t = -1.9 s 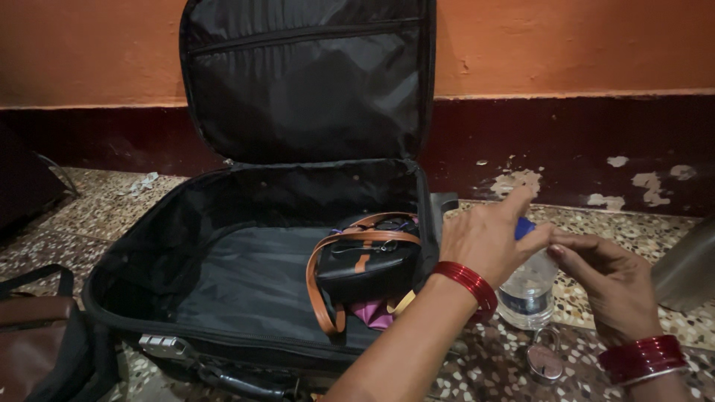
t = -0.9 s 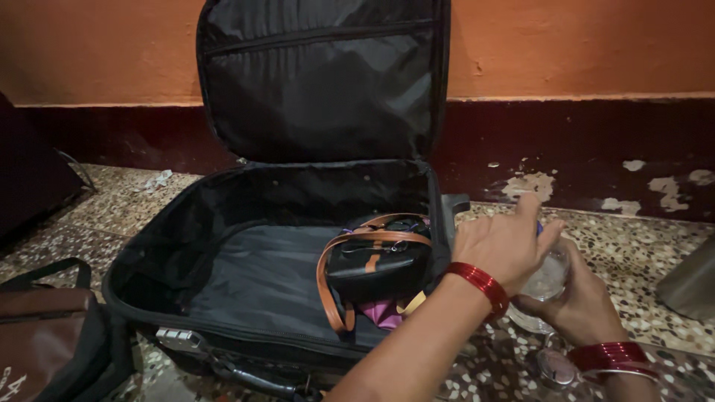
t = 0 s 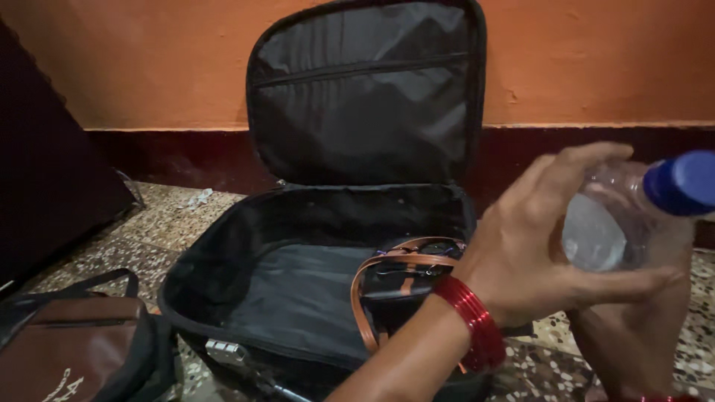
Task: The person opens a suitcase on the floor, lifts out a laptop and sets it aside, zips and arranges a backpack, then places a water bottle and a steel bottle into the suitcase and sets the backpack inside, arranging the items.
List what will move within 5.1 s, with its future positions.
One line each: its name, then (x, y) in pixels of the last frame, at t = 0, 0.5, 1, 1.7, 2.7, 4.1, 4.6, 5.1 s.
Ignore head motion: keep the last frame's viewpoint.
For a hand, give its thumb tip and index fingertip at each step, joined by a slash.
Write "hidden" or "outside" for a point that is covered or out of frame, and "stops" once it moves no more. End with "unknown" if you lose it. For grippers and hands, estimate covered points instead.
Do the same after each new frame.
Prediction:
clear plastic water bottle with blue label: (626, 218) (371, 212) (311, 265) (334, 273) (338, 292) (334, 308) (327, 281) (327, 281)
left hand: (663, 292)/(602, 169) (383, 191)/(339, 133) (320, 232)/(287, 202) (346, 245)/(313, 216) (349, 278)/(318, 244) (341, 245)/(334, 248) (407, 238)/(396, 237) (541, 248)/(533, 239)
right hand: (548, 257)/(609, 191) (403, 307)/(416, 235) (382, 318)/(382, 257) (376, 327)/(372, 271) (381, 337)/(377, 271) (390, 310)/(390, 260) (434, 292)/(442, 235) (610, 265)/(644, 221)

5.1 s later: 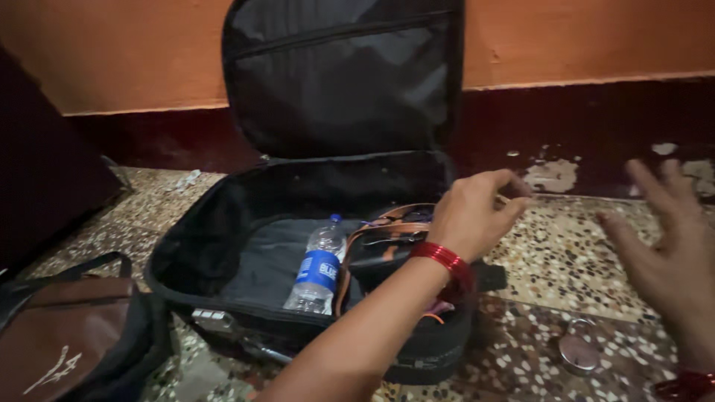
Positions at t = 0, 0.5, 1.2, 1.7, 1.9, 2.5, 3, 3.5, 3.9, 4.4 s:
stainless steel bottle: hidden outside outside outside outside outside outside (603, 251) (562, 269) (556, 273)
left hand: (529, 204)/(521, 196) (694, 219)/(681, 209) outside outside outside outside outside (666, 205)/(636, 165) (608, 207)/(588, 185) (604, 235)/(576, 192)
right hand: (602, 218)/(638, 170) outside outside outside outside outside outside (617, 218)/(626, 181) (570, 241)/(572, 226) (550, 264)/(559, 235)

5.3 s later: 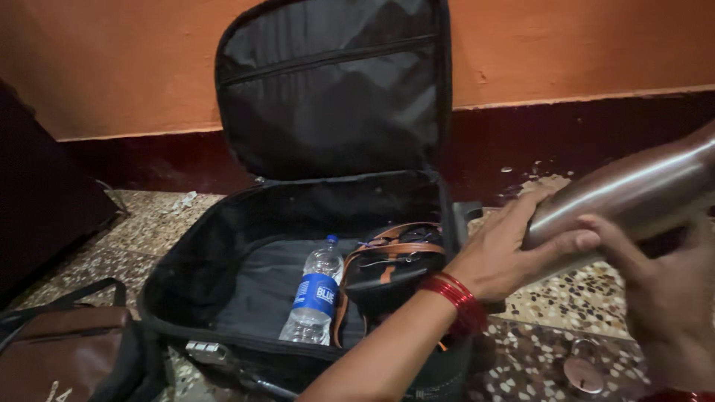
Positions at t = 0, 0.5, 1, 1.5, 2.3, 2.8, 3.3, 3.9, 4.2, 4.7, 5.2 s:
clear plastic water bottle with blue label: (316, 293) (316, 293) (316, 293) (316, 293) (316, 293) (316, 293) (314, 294) (311, 293) (304, 287) (298, 286) (290, 290)
stainless steel bottle: (626, 199) (379, 196) (230, 237) (223, 255) (206, 282) (207, 291) (221, 293) (251, 283) (237, 283) (234, 275) (224, 273)
left hand: (599, 244)/(556, 198) (422, 277)/(402, 206) (291, 266)/(259, 247) (295, 277)/(262, 271) (293, 296)/(262, 284) (291, 300)/(260, 288) (293, 310)/(263, 295) (294, 295)/(284, 286) (290, 301)/(277, 282) (300, 314)/(274, 280) (290, 299)/(273, 275)
right hand: (587, 228)/(634, 199) (442, 238)/(463, 173) (357, 319)/(358, 254) (320, 326)/(315, 259) (317, 340)/(321, 277) (317, 337)/(324, 279) (315, 343)/(319, 284) (331, 346)/(314, 288) (316, 338)/(312, 288) (318, 327)/(310, 287) (304, 323)/(307, 292)

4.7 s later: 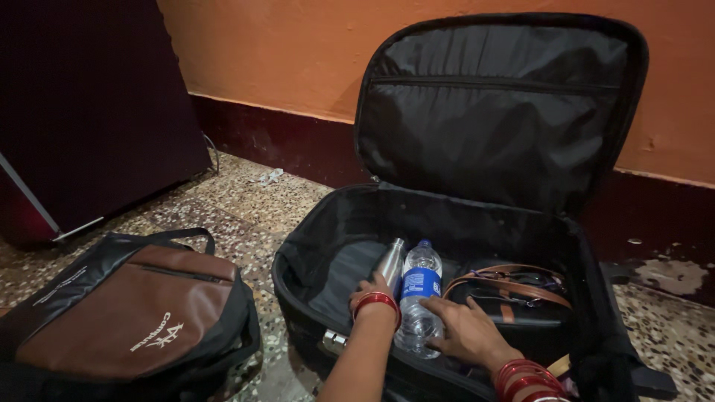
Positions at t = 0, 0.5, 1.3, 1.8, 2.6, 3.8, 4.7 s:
stainless steel bottle: (389, 268) (389, 265) (412, 248) stops
left hand: (396, 321)/(372, 277) (392, 303)/(378, 272) (404, 276)/(403, 273) (416, 277)/(412, 272) (414, 280)/(412, 273) (426, 294)/(429, 287) (452, 336)/(444, 319)
right hand: (430, 345)/(423, 300) (422, 336)/(422, 304) (463, 322)/(455, 294) (517, 287)/(516, 273) (513, 291)/(513, 285) (505, 298)/(499, 286) (495, 350)/(475, 324)

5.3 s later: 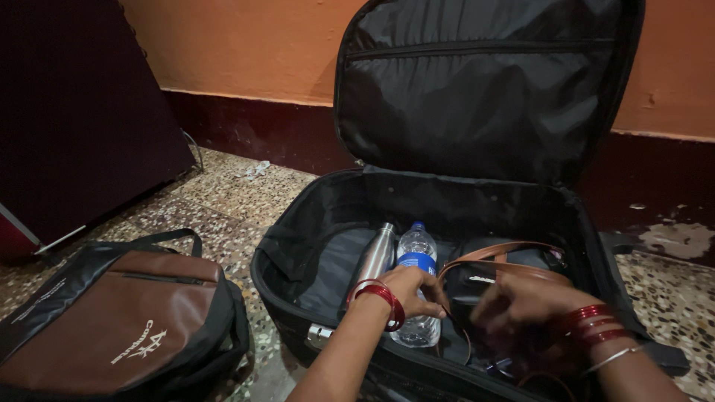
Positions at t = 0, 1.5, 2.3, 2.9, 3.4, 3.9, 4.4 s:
left hand: (442, 320)/(444, 311) (447, 295)/(444, 281) (436, 311)/(440, 306) (439, 294)/(433, 288) (426, 254)/(422, 250) (284, 254)/(284, 255) (208, 297)/(204, 294)
right hand: (490, 332)/(478, 320) (474, 293)/(469, 294) (492, 346)/(485, 348) (467, 274)/(464, 267) (449, 282)/(443, 271) (328, 302)/(333, 260) (234, 331)/(239, 280)

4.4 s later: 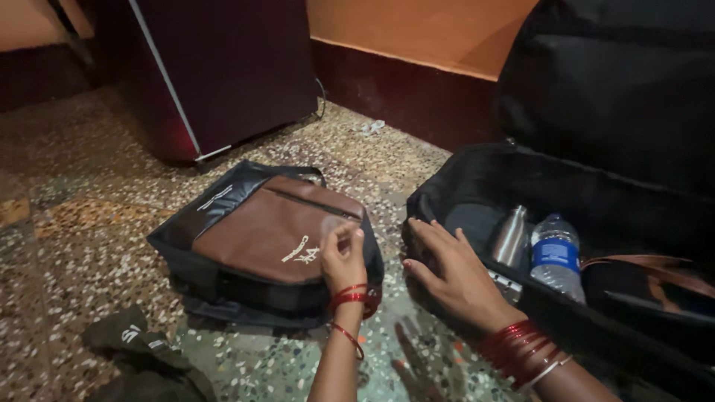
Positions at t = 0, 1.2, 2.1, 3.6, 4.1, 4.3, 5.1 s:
left hand: (358, 231)/(352, 227) (250, 248)/(219, 277) (268, 259)/(248, 304) (244, 278)/(213, 309) (260, 266)/(236, 295) (252, 271)/(255, 303) (241, 275)/(263, 260)
right hand: (407, 265)/(412, 219) (349, 270)/(378, 242) (352, 277)/(363, 264) (371, 271)/(383, 255) (375, 270)/(381, 265) (376, 269)/(376, 277) (361, 251)/(361, 264)

